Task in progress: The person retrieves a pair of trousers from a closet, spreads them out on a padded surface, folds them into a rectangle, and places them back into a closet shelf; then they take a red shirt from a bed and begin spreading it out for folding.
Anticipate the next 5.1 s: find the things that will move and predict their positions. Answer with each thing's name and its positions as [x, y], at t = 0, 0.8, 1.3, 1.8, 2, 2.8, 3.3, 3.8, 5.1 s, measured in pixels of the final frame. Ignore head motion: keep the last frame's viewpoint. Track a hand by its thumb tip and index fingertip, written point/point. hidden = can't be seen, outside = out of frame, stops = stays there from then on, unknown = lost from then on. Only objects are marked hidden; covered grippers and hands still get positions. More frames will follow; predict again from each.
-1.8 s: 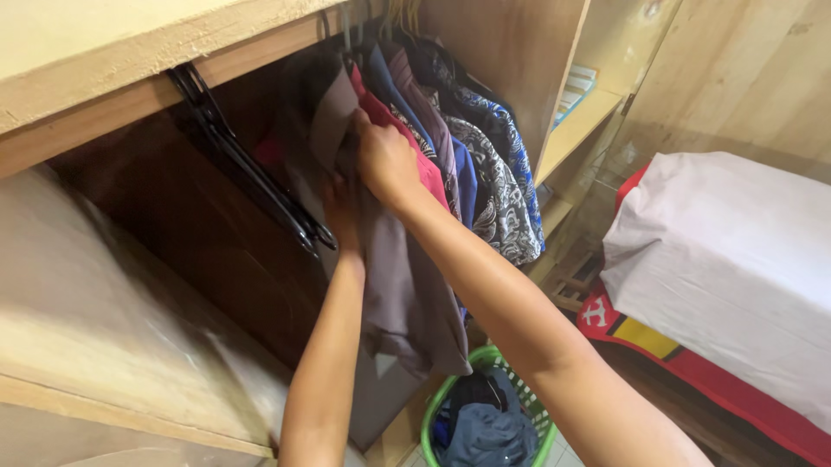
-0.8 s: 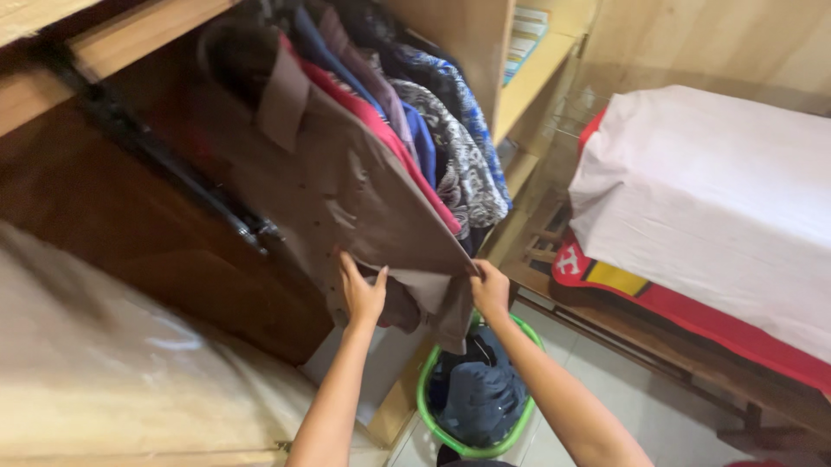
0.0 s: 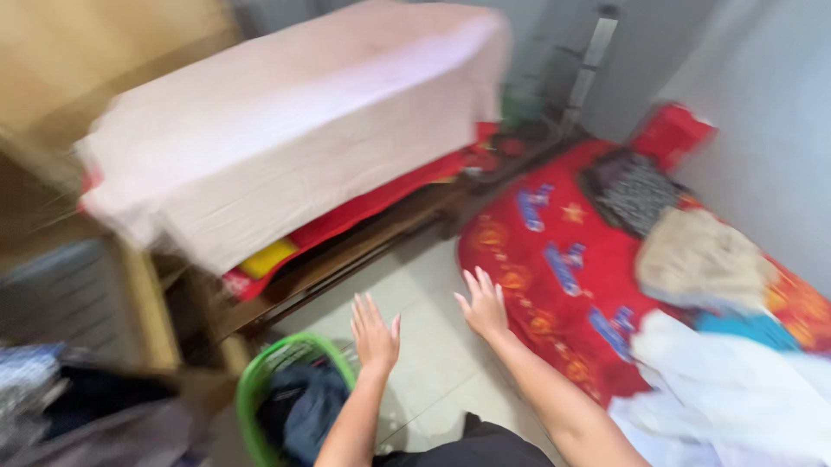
beige trousers with blue-grey waistband: [701, 263] [701, 263] [701, 263] [701, 263] [701, 263] [691, 221] [709, 243] [587, 235] [445, 115]
left hand: [397, 317]/[365, 295] [599, 283]/[599, 249] [616, 265]/[617, 237] [626, 257]/[635, 239] [623, 262]/[632, 246] [646, 257]/[651, 230] [662, 227]/[654, 222] [524, 194]/[526, 187] [383, 96]/[375, 106]
right hand: [457, 296]/[468, 271] [625, 301]/[654, 294] [645, 307]/[670, 301] [644, 288]/[664, 279] [629, 285]/[649, 278] [657, 252]/[665, 249] [669, 232]/[700, 225] [642, 226]/[639, 215] [488, 40]/[491, 43]

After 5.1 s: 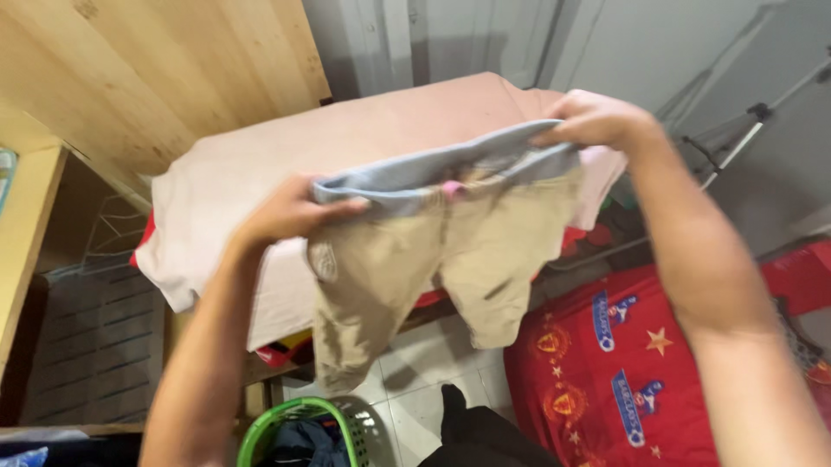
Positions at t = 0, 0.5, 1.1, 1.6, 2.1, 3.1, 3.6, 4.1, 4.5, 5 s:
beige trousers with blue-grey waistband: [441, 240] [550, 150] [371, 182] [385, 178] [396, 198] [359, 185] [344, 204] [344, 190] [346, 191] [351, 186]
left hand: [362, 209]/[360, 208] [487, 144]/[505, 147] [210, 202]/[218, 202] [236, 179]/[214, 181] [288, 122]/[278, 127] [211, 166]/[206, 172] [198, 182]/[182, 206] [180, 150]/[165, 155] [204, 171]/[188, 170] [211, 227]/[205, 237]

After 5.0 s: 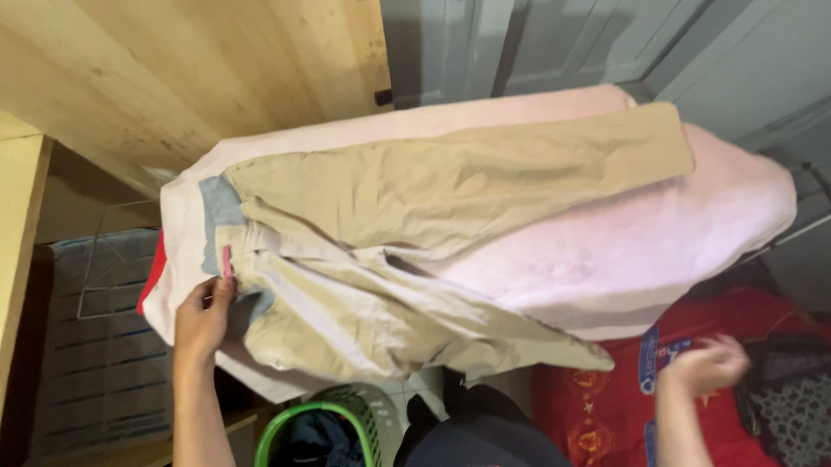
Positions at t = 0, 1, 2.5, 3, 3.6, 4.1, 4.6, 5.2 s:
beige trousers with blue-grey waistband: [409, 241] [408, 268] [410, 215] [404, 203] [439, 196] [433, 206] [421, 211] [413, 218]
left hand: [231, 281]/[223, 282] [219, 370]/[212, 364] [228, 146]/[197, 145] [441, 236]/[439, 213] [453, 208]/[446, 203] [443, 194]/[435, 189] [340, 235]/[320, 215] [212, 299]/[202, 305]
right hand: [723, 335]/[715, 330] [758, 212]/[766, 217] [638, 82]/[654, 78] [679, 224]/[691, 222] [718, 202]/[725, 189] [698, 216]/[703, 214] [700, 224]/[699, 230] [713, 193]/[720, 194]

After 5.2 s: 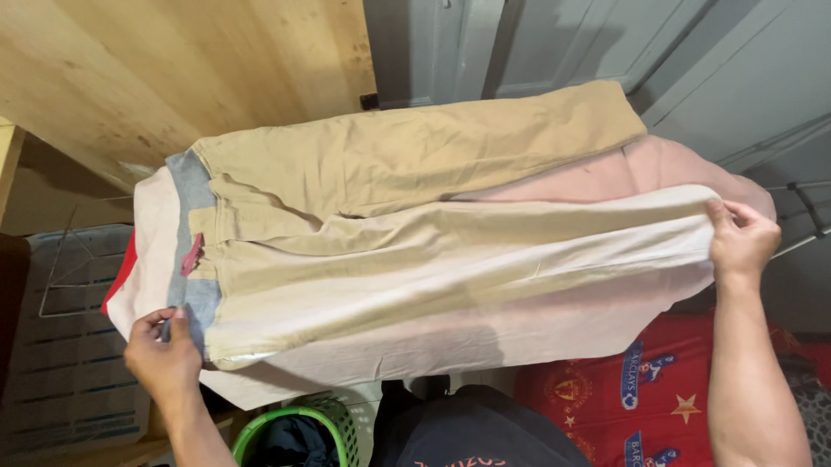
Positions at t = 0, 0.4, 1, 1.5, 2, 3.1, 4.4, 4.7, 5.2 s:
beige trousers with blue-grey waistband: [396, 227] [394, 224] [391, 229] [393, 226] [396, 222] [399, 174] [390, 194] [388, 209] [396, 213]
left hand: [185, 310]/[174, 316] [197, 333]/[174, 352] [191, 330]/[186, 332] [188, 330]/[184, 338] [188, 324]/[164, 328] [145, 179]/[128, 177] [154, 231]/[142, 230] [185, 229]/[138, 227] [382, 185]/[355, 156]
right hand: [703, 205]/[710, 206] [690, 204]/[689, 220] [683, 225]/[680, 224] [691, 254]/[695, 249] [693, 226]/[701, 220] [700, 75]/[706, 66] [673, 128]/[679, 125] [637, 166]/[665, 147] [427, 188]/[426, 157]

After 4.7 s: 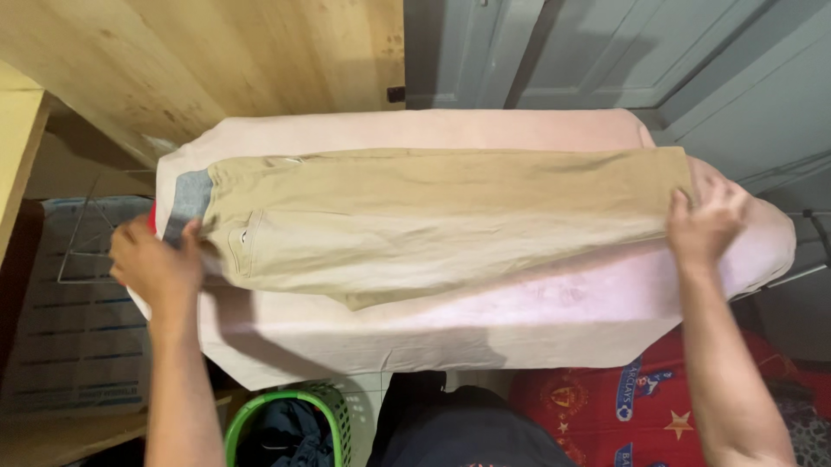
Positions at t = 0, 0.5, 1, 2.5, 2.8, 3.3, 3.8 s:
beige trousers with blue-grey waistband: [409, 223] [417, 228] [417, 228] [417, 228] [415, 237] [442, 213] [488, 198]
left hand: [202, 225]/[154, 221] [404, 197]/[379, 165] [297, 189]/[245, 164] [264, 221]/[202, 198] [451, 226]/[420, 178] [652, 252]/[638, 206] [664, 204]/[657, 210]
right hand: [667, 200]/[698, 184] [449, 204]/[450, 172] [648, 180]/[679, 159] [604, 202]/[624, 176] [664, 209]/[688, 207] [660, 216]/[655, 219] [680, 210]/[692, 208]

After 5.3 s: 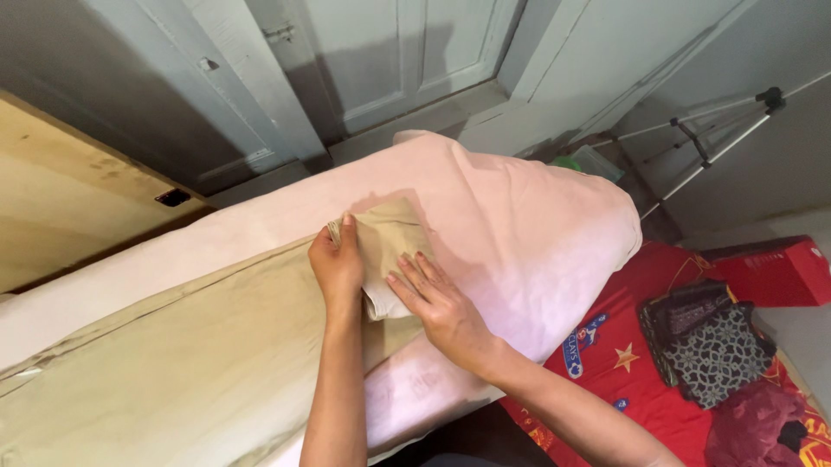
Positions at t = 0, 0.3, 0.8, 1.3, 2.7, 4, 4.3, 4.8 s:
beige trousers with blue-grey waistband: [221, 357] [219, 359] [205, 357] [203, 355] [129, 429] stops
left hand: [348, 217]/[355, 236] [342, 231]/[339, 237] [379, 254]/[373, 205] [406, 269]/[363, 225] [263, 298]/[258, 288] [293, 337]/[239, 296] [294, 346]/[229, 303] [317, 378]/[242, 306]
right hand: [424, 300]/[393, 276] [418, 303]/[387, 285] [429, 285]/[403, 251] [377, 229]/[384, 182] [281, 352]/[267, 308] [299, 344]/[298, 294] [315, 351]/[322, 301] [274, 299]/[286, 241]

